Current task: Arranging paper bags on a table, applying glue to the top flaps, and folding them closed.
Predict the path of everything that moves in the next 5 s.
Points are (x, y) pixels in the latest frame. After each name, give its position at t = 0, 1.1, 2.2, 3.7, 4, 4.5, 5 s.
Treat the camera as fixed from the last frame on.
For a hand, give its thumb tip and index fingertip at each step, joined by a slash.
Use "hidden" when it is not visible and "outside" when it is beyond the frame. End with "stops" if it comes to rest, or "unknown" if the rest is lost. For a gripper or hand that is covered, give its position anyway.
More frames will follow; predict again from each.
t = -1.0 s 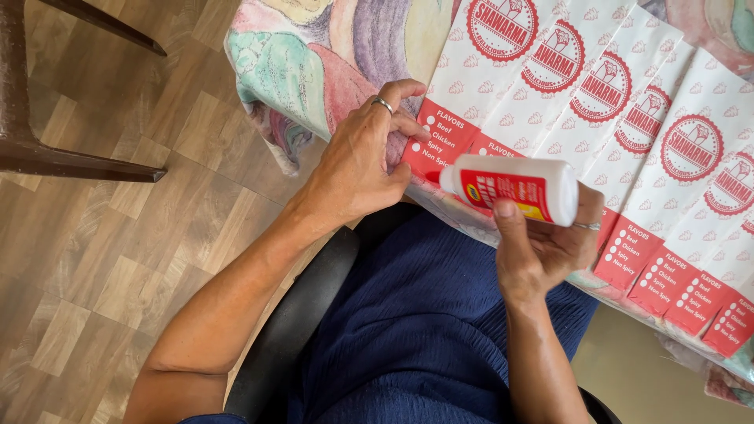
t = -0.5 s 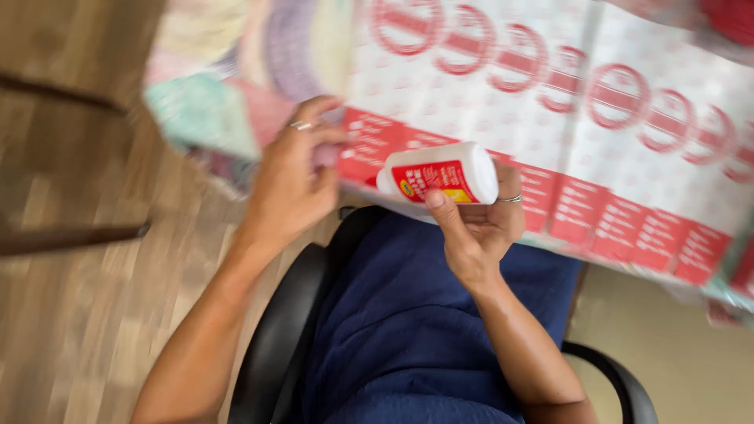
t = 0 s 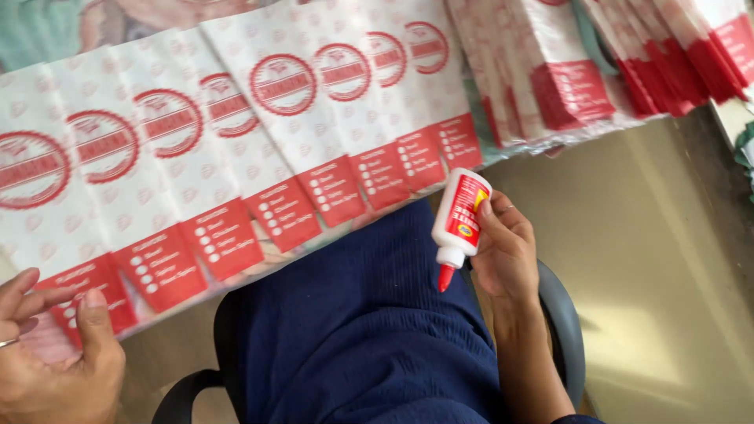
white glue bottle with red nozzle: (461, 219) (22, 93) outside stops
left hand: (88, 286)/(30, 277) outside (384, 192)/(383, 175) (455, 171)/(457, 163) (460, 180)/(458, 154) (459, 162)/(459, 154) (434, 194)/(442, 173)
right hand: (482, 203)/(475, 199) (21, 73)/(41, 52) (492, 129)/(479, 119) (482, 154)/(489, 140) (493, 146)/(489, 139) (488, 134)/(490, 128) (477, 173)/(476, 163)

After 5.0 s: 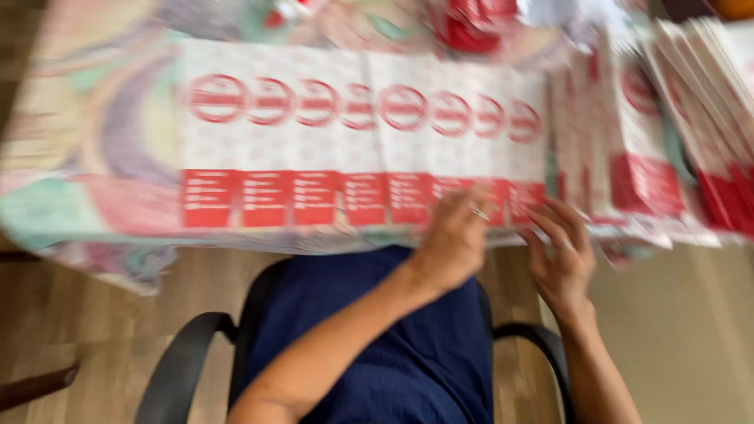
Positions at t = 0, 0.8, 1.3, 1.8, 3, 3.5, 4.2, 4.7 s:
left hand: (482, 232)/(496, 215) (483, 230)/(480, 226) (476, 223)/(476, 214) (475, 230)/(484, 212) (438, 221)/(436, 217) (442, 221)/(435, 226) (428, 227)/(434, 208) (399, 225)/(399, 214)
right hand: (528, 226)/(530, 214) (504, 224)/(503, 222) (494, 216)/(507, 208) (520, 210)/(514, 202) (466, 222)/(465, 221) (460, 216)/(472, 216) (477, 216)/(464, 205) (422, 225)/(422, 214)

